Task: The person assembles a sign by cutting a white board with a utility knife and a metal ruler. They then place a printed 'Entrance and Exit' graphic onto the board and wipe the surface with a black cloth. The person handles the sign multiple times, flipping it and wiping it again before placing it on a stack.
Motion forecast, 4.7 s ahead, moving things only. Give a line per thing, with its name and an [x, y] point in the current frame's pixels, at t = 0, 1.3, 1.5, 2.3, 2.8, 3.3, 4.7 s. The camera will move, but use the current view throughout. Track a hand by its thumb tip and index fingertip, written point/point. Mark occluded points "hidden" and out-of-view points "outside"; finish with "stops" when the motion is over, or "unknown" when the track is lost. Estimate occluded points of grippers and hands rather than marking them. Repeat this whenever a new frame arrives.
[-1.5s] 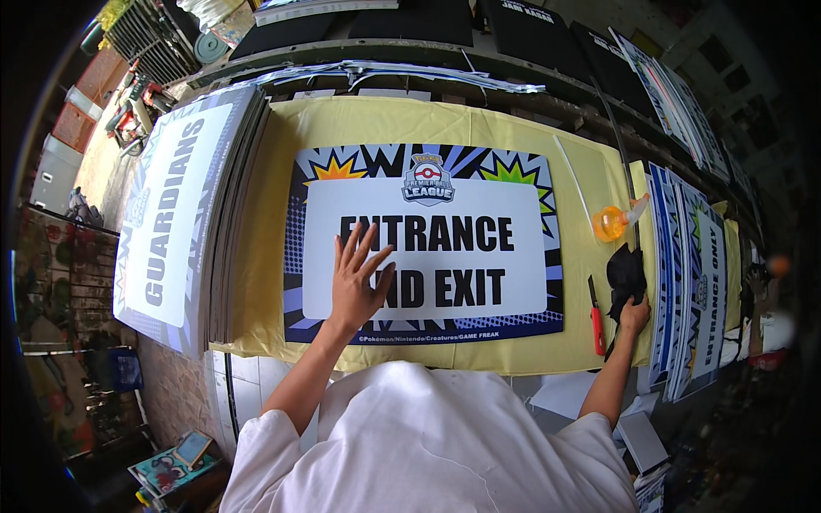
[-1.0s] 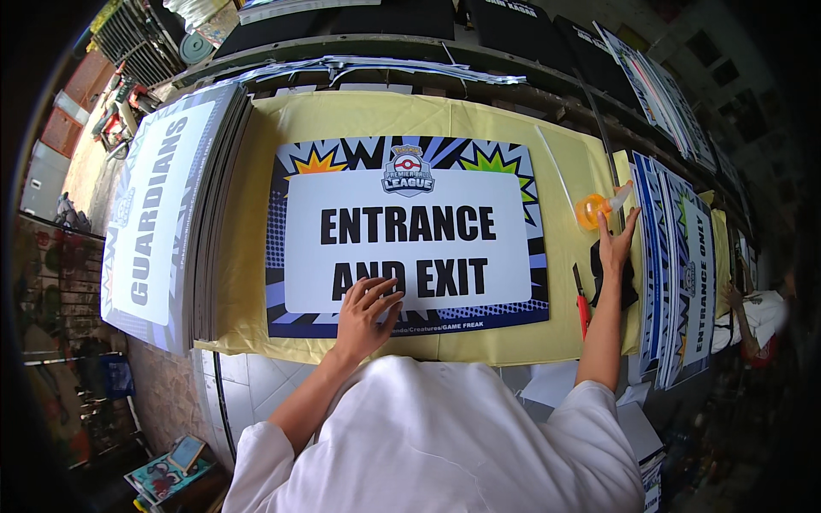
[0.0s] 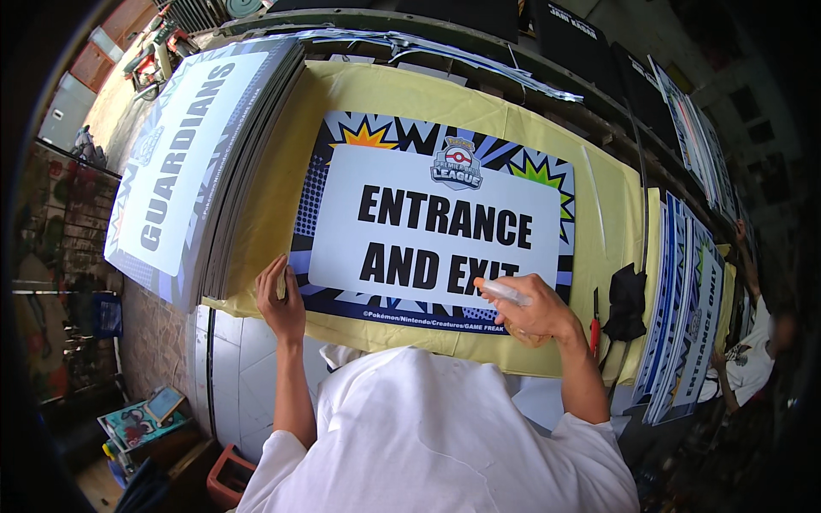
orange spray bottle: [523, 321] [565, 267] [583, 312] [470, 369] [456, 331] [527, 338] [638, 235]
left hand: [287, 270]/[285, 258] [276, 274]/[269, 261] [279, 264]/[273, 251] [280, 249]/[275, 235] [268, 263]/[264, 252] [291, 249]/[287, 236] [317, 252]/[310, 235]
right hand: [502, 298]/[485, 286] [565, 217]/[560, 200] [583, 272]/[580, 255] [450, 346]/[446, 336] [429, 307]/[429, 300] [519, 304]/[517, 293] [622, 303]/[633, 307]

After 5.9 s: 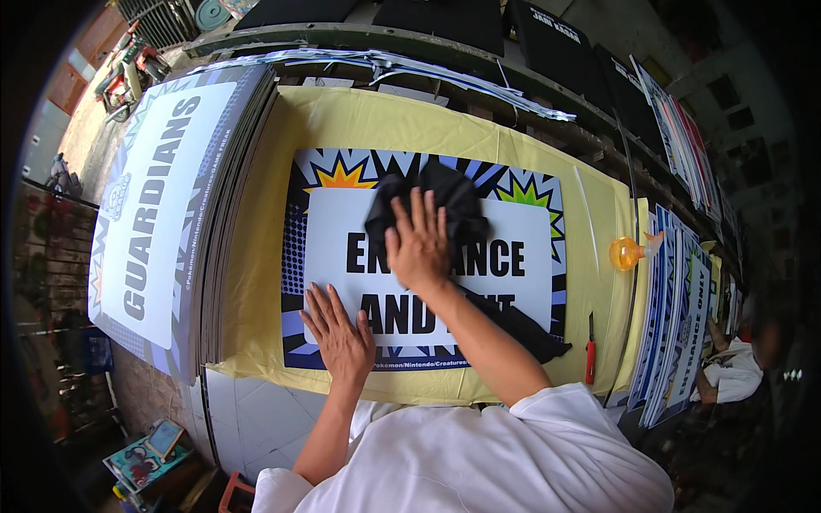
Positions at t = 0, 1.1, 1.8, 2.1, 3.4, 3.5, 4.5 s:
black cloth: [427, 218] [441, 231] [326, 297] [320, 196] [520, 324] [527, 326] [447, 329]
left hand: [357, 313]/[326, 288] [344, 370]/[288, 318] [351, 392]/[278, 345] [346, 388]/[276, 349] [297, 310]/[259, 295] [299, 310]/[261, 295] [298, 313]/[269, 289]
right hand: [391, 233]/[397, 199] [412, 259]/[417, 223] [335, 344]/[302, 323] [305, 226]/[297, 193] [496, 340]/[499, 308] [496, 339]/[500, 308] [422, 355]/[420, 323]

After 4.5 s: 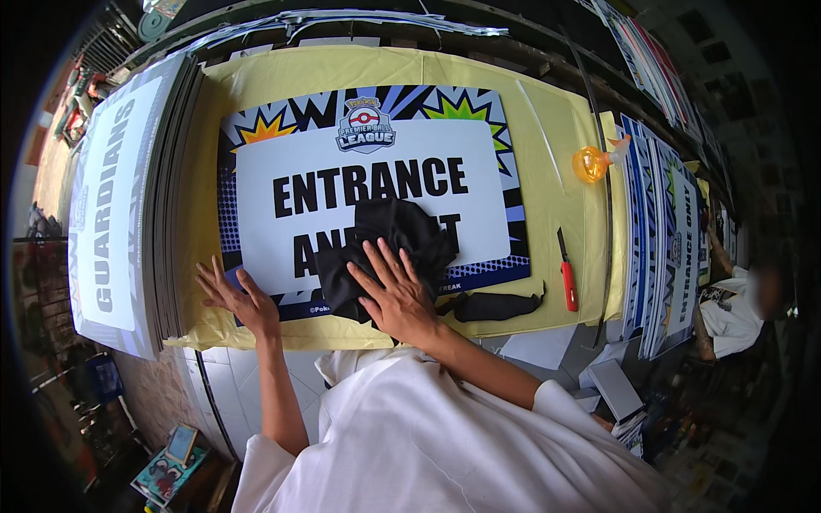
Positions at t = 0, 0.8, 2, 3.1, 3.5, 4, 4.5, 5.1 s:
'Entrance and Exit' sign board: [372, 199] [372, 199] [355, 186] stops
black cloth: [385, 259] [499, 221] [326, 136] [283, 121] [453, 85] [383, 90] [343, 89] [359, 93]
right hand: [373, 295]/[363, 260] [523, 206]/[518, 181] [287, 164]/[289, 127] [251, 145]/[252, 115] [415, 77]/[439, 60] [340, 89]/[370, 57] [302, 105]/[335, 62] [321, 96]/[357, 60]

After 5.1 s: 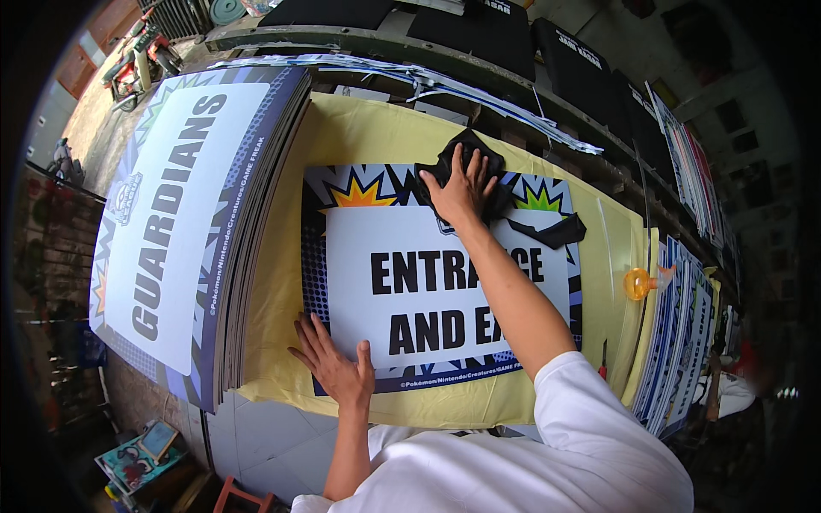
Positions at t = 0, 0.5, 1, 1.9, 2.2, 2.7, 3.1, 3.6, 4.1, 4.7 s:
black cloth: [466, 178] [407, 179] [526, 192] [326, 296] [406, 313] [370, 290] [366, 328] [555, 300] [511, 270] [513, 203]
right hand: [429, 170]/[469, 142] [361, 185]/[399, 148] [488, 162]/[527, 154] [309, 331]/[306, 286] [366, 347]/[368, 301] [324, 324]/[329, 277] [332, 360]/[333, 317] [514, 313]/[532, 288] [460, 288]/[467, 254] [485, 199]/[501, 178]

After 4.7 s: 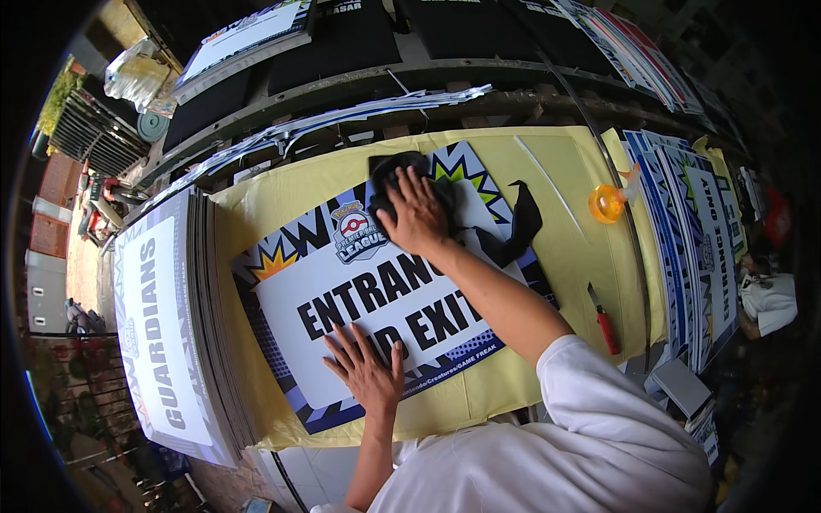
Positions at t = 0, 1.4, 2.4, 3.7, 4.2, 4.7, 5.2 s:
'Entrance and Exit' sign board: [387, 291] [387, 288] [368, 158] outside outside outside outside
black cloth: [413, 196] [598, 312] stops
left hand: [397, 345]/[350, 327] [272, 356]/[269, 364] [193, 294]/[186, 286] [114, 172]/[118, 159] [129, 157]/[129, 145] [138, 151]/[137, 138] [145, 166]/[144, 157]
right hand: [390, 205]/[399, 176] [519, 249]/[541, 233] [577, 176]/[574, 174] [590, 38]/[580, 36] [598, 50]/[591, 49] [605, 57]/[600, 59] [595, 60]/[591, 61]

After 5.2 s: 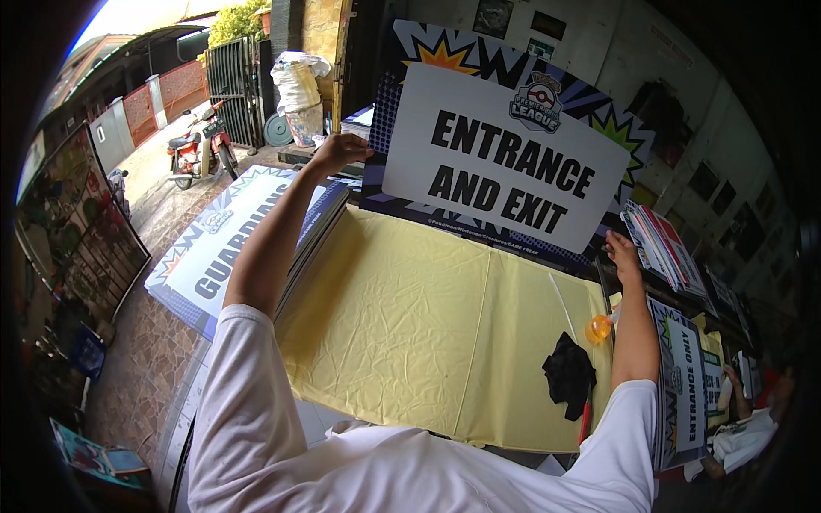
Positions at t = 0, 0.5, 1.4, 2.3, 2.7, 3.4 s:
'Entrance and Exit' sign board: [509, 158] [499, 158] [495, 168] [485, 221] [449, 215] [235, 216]
left hand: [371, 153]/[365, 148] [361, 154]/[357, 150] [360, 163]/[358, 159] [372, 221]/[375, 221] [331, 232]/[341, 224] [154, 280]/[161, 277]
right hand: [606, 231]/[606, 233] [599, 228]/[597, 231] [595, 232]/[594, 236] [591, 241]/[587, 244] [579, 235]/[571, 242] [478, 294]/[475, 293]

